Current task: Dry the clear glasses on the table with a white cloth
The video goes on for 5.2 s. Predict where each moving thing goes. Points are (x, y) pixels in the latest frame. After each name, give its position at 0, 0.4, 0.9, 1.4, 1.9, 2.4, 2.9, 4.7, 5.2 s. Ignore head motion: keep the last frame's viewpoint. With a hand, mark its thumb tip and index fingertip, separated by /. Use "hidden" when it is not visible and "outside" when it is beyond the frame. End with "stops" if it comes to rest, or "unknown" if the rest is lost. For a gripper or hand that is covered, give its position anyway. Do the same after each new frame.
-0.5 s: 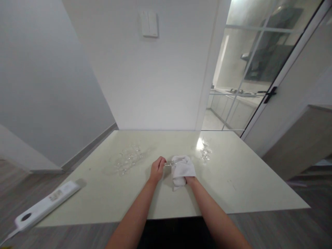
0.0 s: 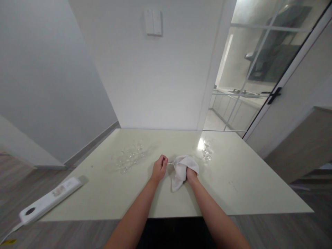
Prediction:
left hand: (168, 160)/(167, 163) (166, 158)/(167, 161) (163, 156)/(168, 162) (168, 161)/(168, 164) (162, 156)/(164, 163) (165, 164)/(167, 163) (162, 155)/(166, 161) stops
right hand: (186, 160)/(183, 162) (180, 159)/(179, 159) (183, 161)/(180, 161) (186, 159)/(182, 161) (184, 162)/(181, 162) (177, 165)/(178, 162) (176, 168)/(178, 160) unknown

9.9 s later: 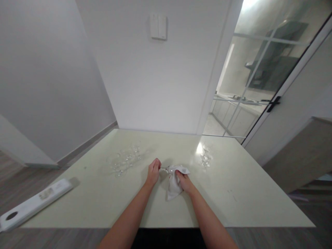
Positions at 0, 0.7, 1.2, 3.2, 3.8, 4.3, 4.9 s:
white cloth: (175, 181) (175, 181) (175, 181) hidden (176, 178) (179, 173) (178, 167)
clear stemmed glass: (170, 169) (170, 170) (170, 170) (168, 169) (171, 168) (177, 162) (177, 160)
left hand: (158, 160)/(160, 168) (158, 160)/(160, 168) (159, 160)/(160, 168) (156, 159)/(158, 166) (161, 160)/(161, 167) (167, 161)/(165, 165) (166, 161)/(166, 164)

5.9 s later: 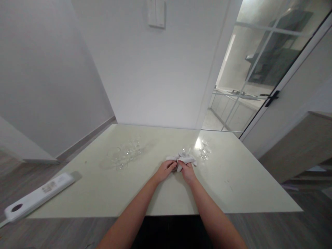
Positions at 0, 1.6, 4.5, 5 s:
white cloth: (182, 161) (175, 171) hidden (169, 169)
clear stemmed glass: (182, 156) (172, 159) (209, 158) (209, 158)
left hand: (177, 164)/(176, 168) (170, 160)/(170, 154) (200, 162)/(199, 158) (146, 151)/(135, 150)
right hand: (178, 161)/(179, 159) (172, 167)/(172, 164) unknown

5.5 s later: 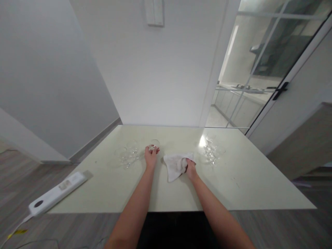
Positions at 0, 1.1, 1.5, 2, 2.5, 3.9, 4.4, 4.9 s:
white cloth: (176, 166) (178, 160) (183, 157) (185, 162) (184, 161) (181, 162) stops
clear stemmed glass: (154, 147) (176, 159) (179, 159) (179, 159) (178, 157) (176, 159) stops
left hand: (155, 146)/(154, 146) (173, 162)/(171, 160) (174, 162)/(173, 160) (176, 162)/(173, 158) (172, 159)/(171, 153) (168, 154)/(168, 156) (169, 155)/(169, 157) (170, 157)/(170, 155)
right hand: (186, 157)/(182, 158) (179, 167)/(176, 156) (181, 161)/(185, 151) (187, 155)/(186, 153) (186, 156)/(187, 153) (179, 161)/(181, 156) (180, 159)/(182, 155) (182, 158)/(184, 155)

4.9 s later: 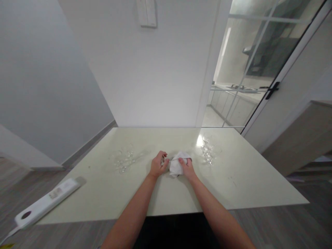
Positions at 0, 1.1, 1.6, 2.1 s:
white cloth: (178, 164) (176, 169) (177, 172) (177, 172)
left hand: (167, 159)/(167, 157) (161, 154)/(163, 161) (163, 158)/(163, 163) (163, 158)/(162, 162)
right hand: (179, 159)/(181, 156) (175, 166)/(175, 160) (175, 167)/(173, 165) (176, 167)/(172, 165)

